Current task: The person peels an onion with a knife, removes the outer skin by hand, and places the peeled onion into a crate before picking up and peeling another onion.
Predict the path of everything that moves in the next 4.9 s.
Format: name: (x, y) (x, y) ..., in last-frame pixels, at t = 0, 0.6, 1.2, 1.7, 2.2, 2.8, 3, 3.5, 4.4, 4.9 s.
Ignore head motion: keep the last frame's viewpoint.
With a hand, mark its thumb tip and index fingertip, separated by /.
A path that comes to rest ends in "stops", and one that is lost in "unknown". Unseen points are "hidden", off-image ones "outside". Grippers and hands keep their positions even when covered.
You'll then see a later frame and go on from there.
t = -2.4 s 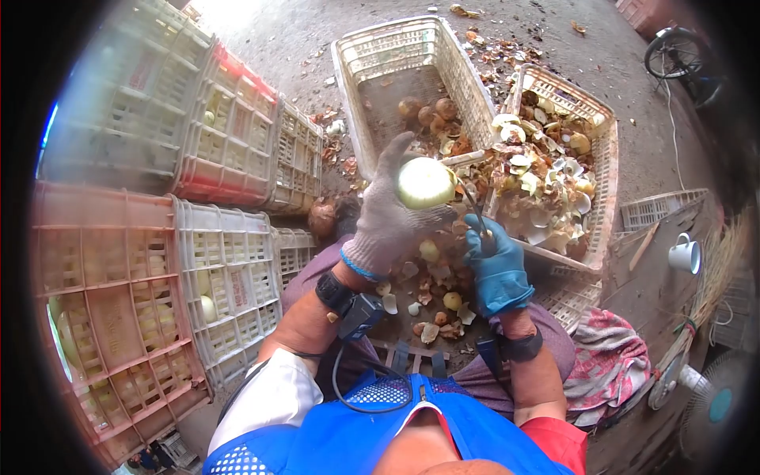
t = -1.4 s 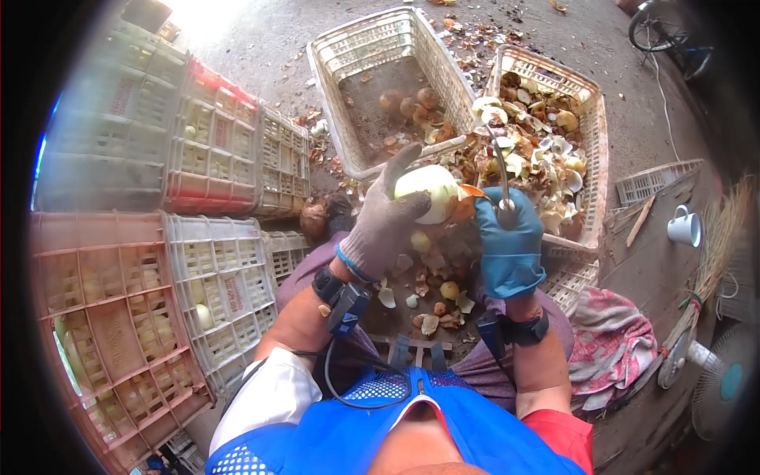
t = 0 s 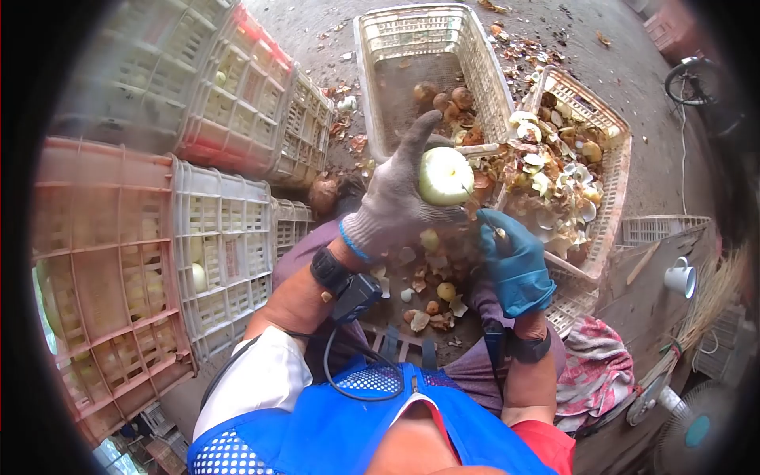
curved knife: (484, 217) (482, 226) (470, 229) (460, 222) (461, 226) (493, 197) (490, 190) (493, 199) (527, 197) (550, 194)
round peeled onion: (445, 177) (441, 192) (424, 205) (406, 200) (414, 207) (395, 164) (406, 159) (449, 192) hidden hidden
left hand: (468, 211)/(433, 111) (453, 225)/(445, 133) (431, 234)/(438, 156) (417, 226)/(417, 142) (422, 238)/(427, 156) (346, 136)/(405, 142) (356, 135)/(419, 143) (399, 161)/(450, 169) unknown
right hand: (485, 231)/(485, 213) (501, 246)/(495, 223) (500, 239)/(487, 215) (484, 241)/(472, 216) (498, 233)/(488, 206) (471, 222)/(466, 210) (466, 218)/(463, 204) (462, 233)/(464, 226) (489, 221)/(485, 210) (490, 229)/(493, 211)

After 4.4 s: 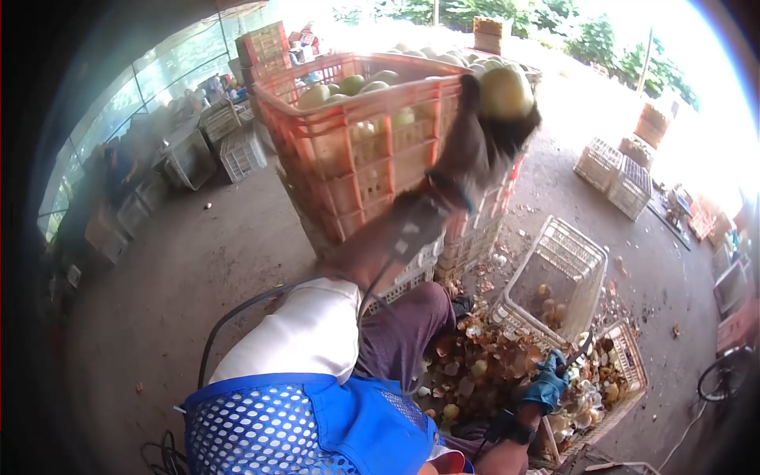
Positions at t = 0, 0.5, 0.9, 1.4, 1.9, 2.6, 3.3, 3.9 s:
curved knife: (578, 354) (588, 361) (596, 366) (602, 345) (606, 351) (571, 351) (543, 338) (540, 345)
brown-skinned onion: (550, 303) (550, 303) (550, 303) (550, 303) (554, 304) (570, 312) (549, 325) (548, 331)
left hand: (451, 76)/(504, 86) (541, 227)/(544, 228) (548, 282)/(544, 281) (550, 297)/(552, 290) (552, 309)/(555, 300) (565, 319)/(575, 307) (543, 338)/(554, 319) (542, 348)/(552, 321)
right hand: (553, 355)/(554, 350) (556, 353)/(562, 348) (570, 359)/(567, 363) (584, 336)/(579, 340) (586, 341)/(582, 346) (566, 356)/(576, 350) (553, 358)/(561, 337) (548, 366)/(560, 345)

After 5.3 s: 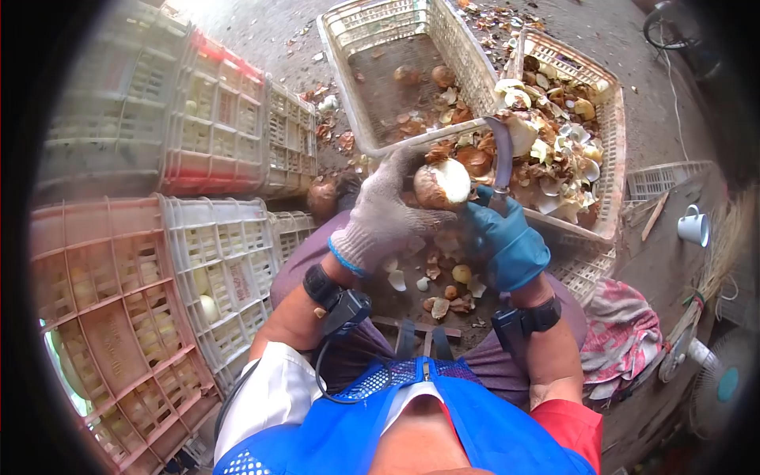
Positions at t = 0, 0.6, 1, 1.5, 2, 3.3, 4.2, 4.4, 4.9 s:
curved knife: (503, 160) (485, 173) (461, 186) (455, 190) (461, 192) (466, 192) (508, 187) (429, 233) (484, 179)
brown-skinned onion: (442, 184) (409, 156) (407, 153) (407, 153) (407, 163) (416, 176) (469, 190) (460, 192) (435, 169)
left hand: (450, 222)/(430, 147) (367, 137)/(418, 141) (370, 143)/(412, 134) (377, 149)/(402, 128) (398, 157)/(402, 127) (391, 164)/(422, 152) (450, 180)/(479, 186) (430, 164)/(473, 184) (451, 189)/(428, 124)
right hand: (467, 204)/(466, 189) (456, 210)/(451, 204) (457, 210)/(459, 189) (467, 215)/(465, 191) (484, 212)/(480, 186) (488, 198)/(492, 183) (497, 184)/(501, 165) (470, 214)/(471, 187) (477, 212)/(477, 189)

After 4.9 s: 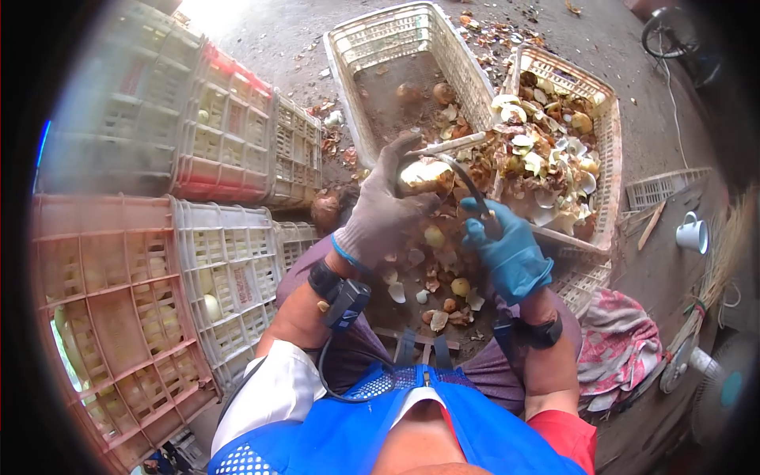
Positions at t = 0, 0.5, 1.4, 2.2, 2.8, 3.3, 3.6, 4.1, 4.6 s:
curved knife: (474, 190) (471, 198) (464, 200) (500, 168) (507, 169) (524, 160) (507, 163) (507, 166) (520, 166)
brown-skinned onion: (426, 180) (409, 164) (410, 166) (427, 180) (450, 201) (452, 200) (445, 188) (457, 204) (456, 201)
left hand: (440, 199)/(420, 138) (429, 189)/(392, 120) (426, 189)/(392, 123) (442, 209)/(416, 136) (452, 229)/(446, 147) (461, 215)/(439, 151) (457, 206)/(430, 138) (469, 234)/(450, 144) (464, 221)/(447, 150)
right hand: (467, 221)/(468, 200) (468, 229)/(467, 210) (475, 223)/(474, 196) (468, 202)/(473, 182) (476, 206)/(474, 196) (489, 196)/(489, 191) (479, 195)/(485, 175) (469, 214)/(473, 188) (482, 204)/(482, 191)

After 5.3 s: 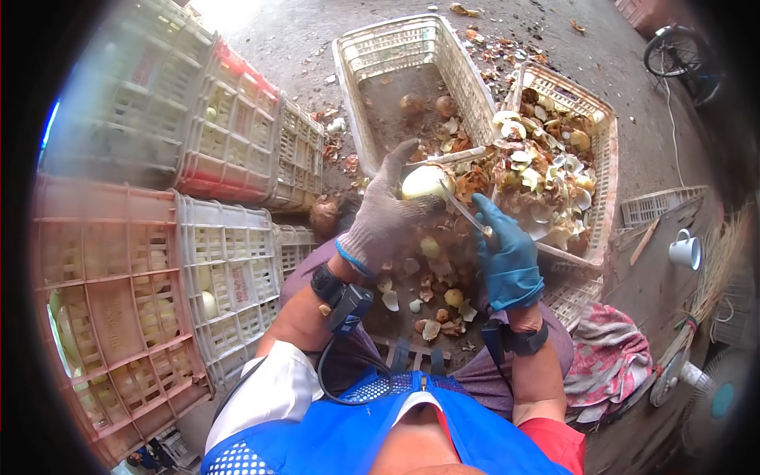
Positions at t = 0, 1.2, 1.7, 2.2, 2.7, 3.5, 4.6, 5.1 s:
curved knife: (465, 213) (478, 200) (477, 213) (474, 203) (475, 213) (473, 219) (473, 214) (497, 193)
brown-skinned onion: (426, 186) (424, 178) (431, 179) (435, 185) (422, 188) (427, 204) (427, 204) (441, 222)
left hand: (446, 202)/(417, 145) (425, 184)/(419, 150) (422, 186)/(426, 144) (445, 191)/(431, 146) (448, 208)/(414, 140) (447, 230)/(426, 147) (445, 222)/(428, 161) (457, 239)/(450, 167)
right hand: (481, 233)/(482, 196) (463, 230)/(468, 209) (469, 230)/(479, 204) (472, 235)/(474, 209) (467, 234)/(474, 214) (494, 249)/(483, 209) (458, 244)/(454, 240) (468, 219)/(466, 212)

